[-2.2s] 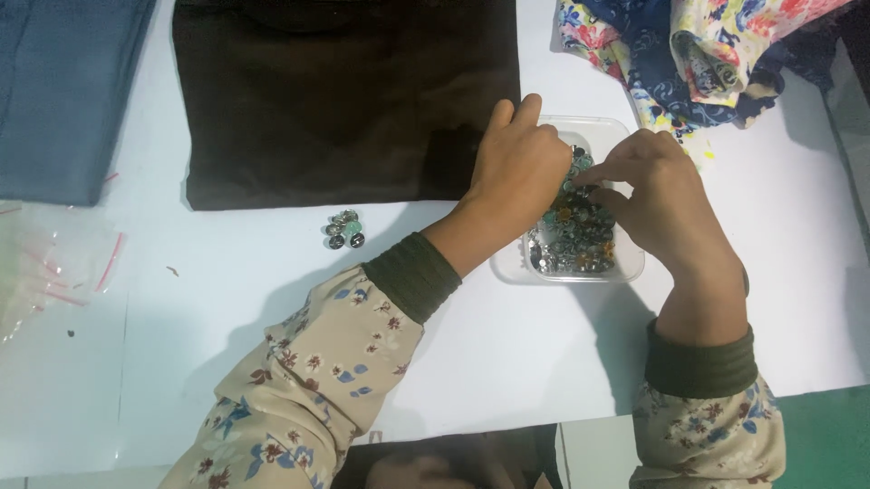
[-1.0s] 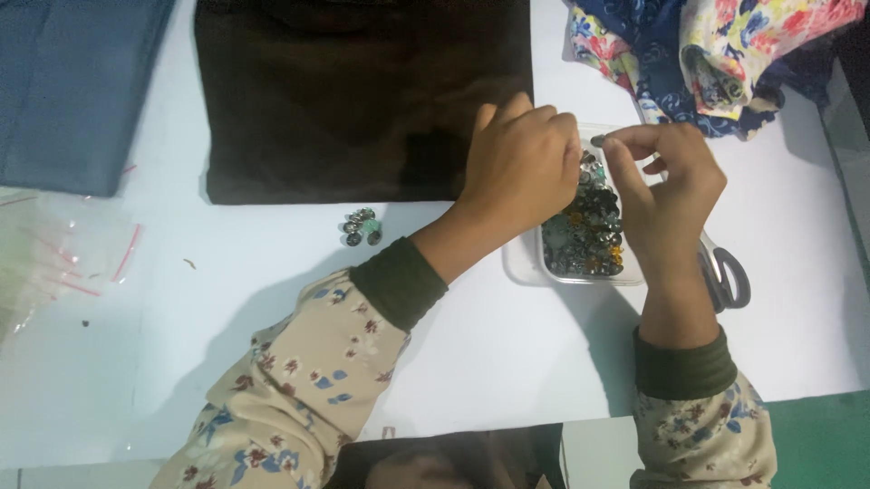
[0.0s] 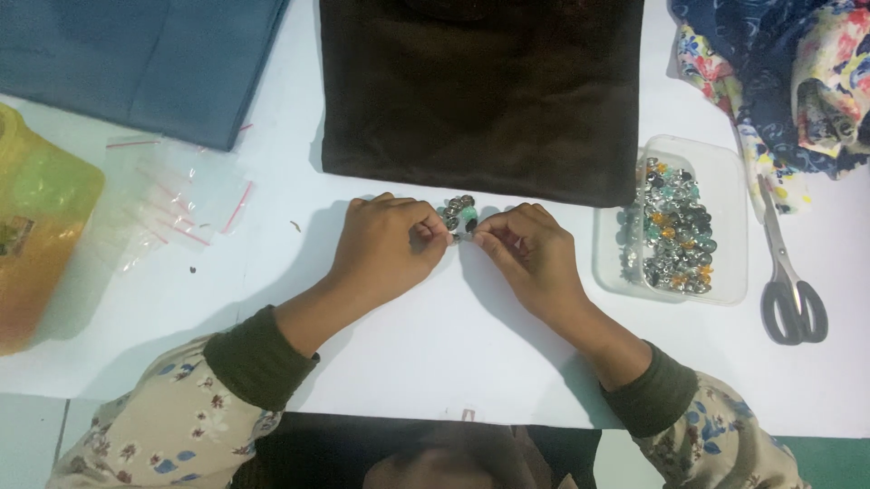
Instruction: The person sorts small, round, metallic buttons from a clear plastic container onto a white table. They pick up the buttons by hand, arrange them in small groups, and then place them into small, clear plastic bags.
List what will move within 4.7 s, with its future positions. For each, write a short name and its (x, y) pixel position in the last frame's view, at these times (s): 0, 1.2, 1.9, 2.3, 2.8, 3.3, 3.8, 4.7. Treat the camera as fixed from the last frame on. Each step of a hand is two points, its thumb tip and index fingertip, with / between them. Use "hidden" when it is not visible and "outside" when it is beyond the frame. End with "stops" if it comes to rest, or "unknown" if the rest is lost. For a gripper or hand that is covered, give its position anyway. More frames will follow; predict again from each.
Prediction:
small clear zip bag: hidden hidden hidden (146, 206) (174, 186) (147, 155) (328, 144) (395, 178)
left hand: (439, 235)/(439, 237) (437, 241)/(438, 240) (366, 229)/(356, 211) (151, 216)/(123, 182) (159, 176)/(148, 173) (118, 179)/(125, 173) (309, 132)/(312, 124) (402, 178)/(384, 177)
right hand: (480, 231)/(482, 232) (476, 232)/(483, 229) (339, 307)/(348, 299) (217, 270)/(197, 275) (197, 214)/(180, 202) (170, 161)/(185, 87) (354, 130)/(361, 117) (408, 177)/(402, 164)

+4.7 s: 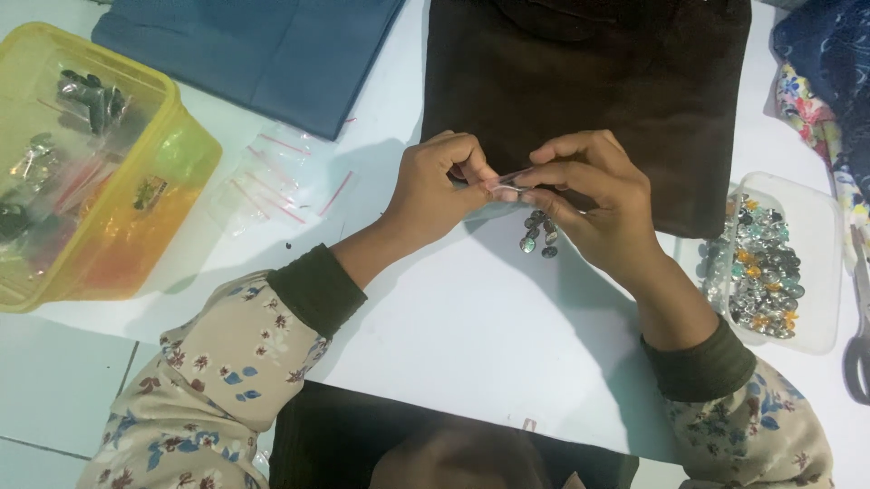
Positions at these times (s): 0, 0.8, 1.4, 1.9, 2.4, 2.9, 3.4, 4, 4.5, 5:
small clear zip bag: (506, 187) (487, 228) (491, 225) (497, 210) (489, 188) (490, 198) (503, 209) (498, 208) (512, 235) (501, 216)
round metallic button: (549, 251) (549, 251) (549, 251) (549, 251) (541, 241) (527, 241) hidden hidden hidden hidden
left hand: (510, 188)/(493, 185) (512, 229)/(515, 168) (516, 230)/(513, 163) (516, 218)/(501, 155) (510, 217)/(485, 152) (516, 228)/(495, 164) (524, 236)/(507, 168) (519, 230)/(501, 161) (532, 263)/(523, 189) (519, 236)/(503, 167)
right hand: (521, 188)/(521, 175) (520, 220)/(517, 216) (519, 227)/(516, 215) (530, 219)/(525, 202) (538, 250)/(525, 235) (530, 248)/(526, 236) (552, 223)/(558, 205) (549, 261)/(543, 257) (541, 244)/(535, 216) (561, 241)/(557, 224)

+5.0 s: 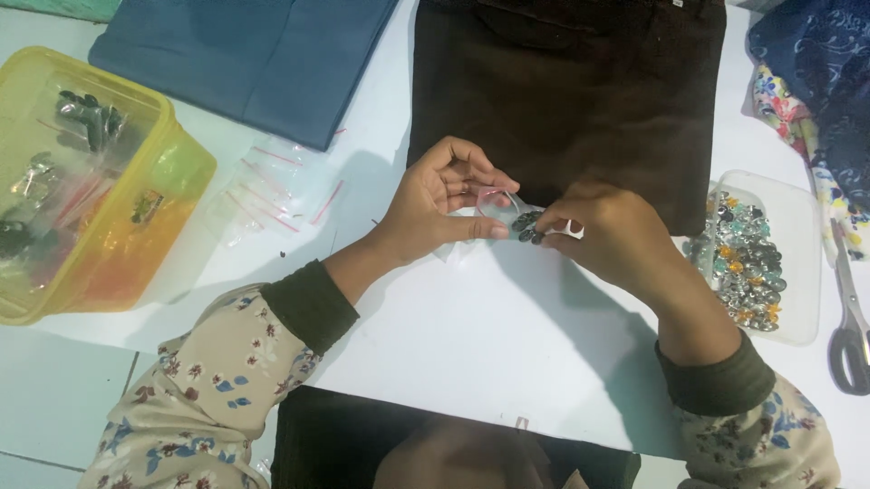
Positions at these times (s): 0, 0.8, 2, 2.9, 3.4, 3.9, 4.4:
left hand: (505, 235)/(488, 170) (514, 253)/(501, 183) (509, 241)/(494, 174) (507, 222)/(484, 159) (507, 223)/(484, 160) (518, 248)/(502, 180) (507, 225)/(485, 162)
right hand: (549, 241)/(544, 224) (538, 236)/(541, 219) (554, 229)/(549, 217) (537, 232)/(540, 221) (533, 247)/(537, 235) (518, 213)/(528, 196) (531, 220)/(526, 209)

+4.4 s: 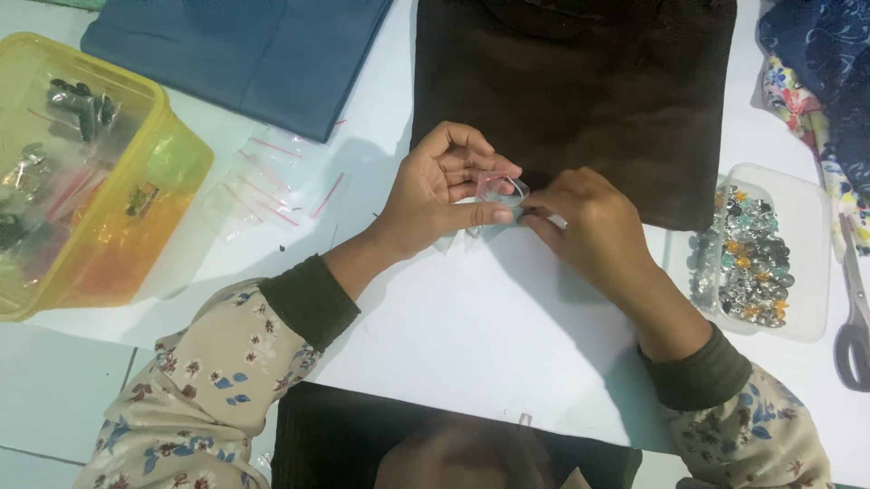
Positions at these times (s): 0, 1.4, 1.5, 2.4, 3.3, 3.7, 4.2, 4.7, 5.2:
small clear zip bag: (491, 200) (493, 202) (493, 203) (495, 205) (505, 231) (498, 231) (504, 207) (448, 204) (263, 224)
round metallic button: hidden (536, 212) (539, 212) (554, 206) (545, 192) hidden hidden hidden hidden
left hand: (511, 219)/(489, 154) (512, 223)/(494, 157) (513, 225)/(493, 159) (516, 221)/(496, 158) (523, 224)/(506, 151) (511, 197)/(507, 143) (522, 233)/(519, 159) (452, 219)/(458, 198) (242, 253)/(265, 240)
right hand: (534, 215)/(530, 203) (544, 214)/(541, 204) (544, 214)/(541, 207) (549, 189)/(551, 176) (547, 194)/(559, 177) (523, 227)/(527, 199) (519, 202)/(531, 165) (454, 180)/(457, 160) (258, 165)/(265, 164)

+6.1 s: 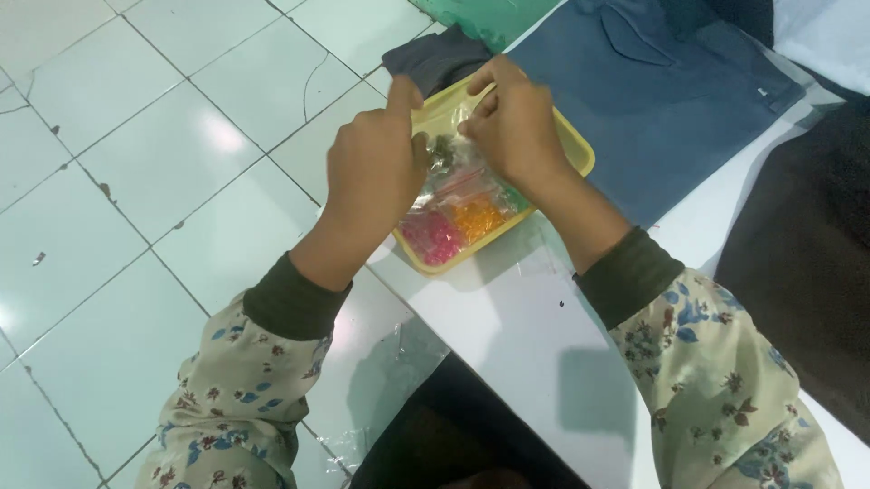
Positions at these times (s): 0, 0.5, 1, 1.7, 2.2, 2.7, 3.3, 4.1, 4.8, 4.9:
left hand: (414, 143)/(411, 111) (430, 162)/(421, 171) (418, 157)/(433, 113) (805, 418)/(823, 419) outside outside outside outside outside outside
right hand: (466, 127)/(476, 99) (461, 141)/(452, 137) (495, 113)/(475, 108) (837, 431)/(829, 403) outside outside outside outside outside outside

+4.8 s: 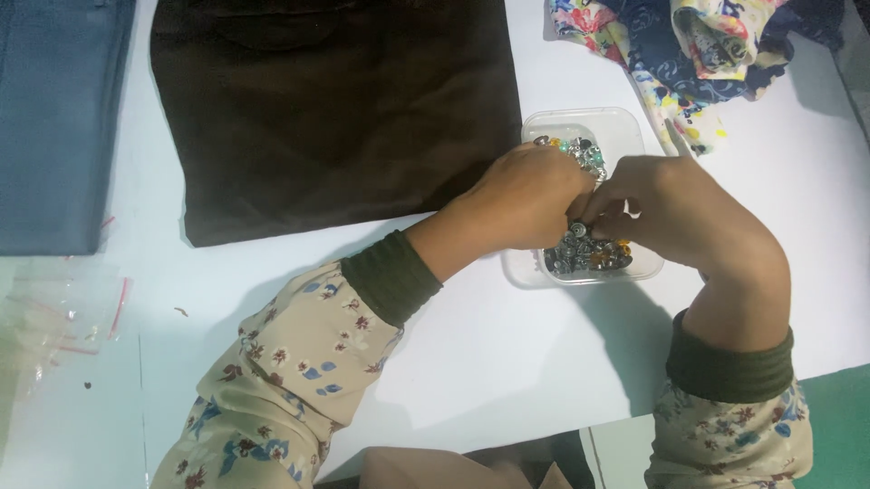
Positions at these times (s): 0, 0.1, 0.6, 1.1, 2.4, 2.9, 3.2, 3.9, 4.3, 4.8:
left hand: (540, 206)/(561, 220) (548, 217)/(550, 225) (555, 206)/(560, 209) (551, 204)/(559, 215) (538, 204)/(547, 216) (545, 198)/(552, 214) (579, 173)/(576, 185) (555, 153)/(563, 171) (563, 155)/(569, 175) (575, 155)/(583, 167)
right hand: (602, 230)/(587, 218) (590, 239)/(575, 226) (588, 225)/(578, 221) (609, 217)/(593, 218) (596, 197)/(595, 209) (605, 195)/(588, 194) (613, 167)/(612, 169) (616, 176)/(612, 181) (633, 162)/(619, 168) (633, 159)/(624, 164)

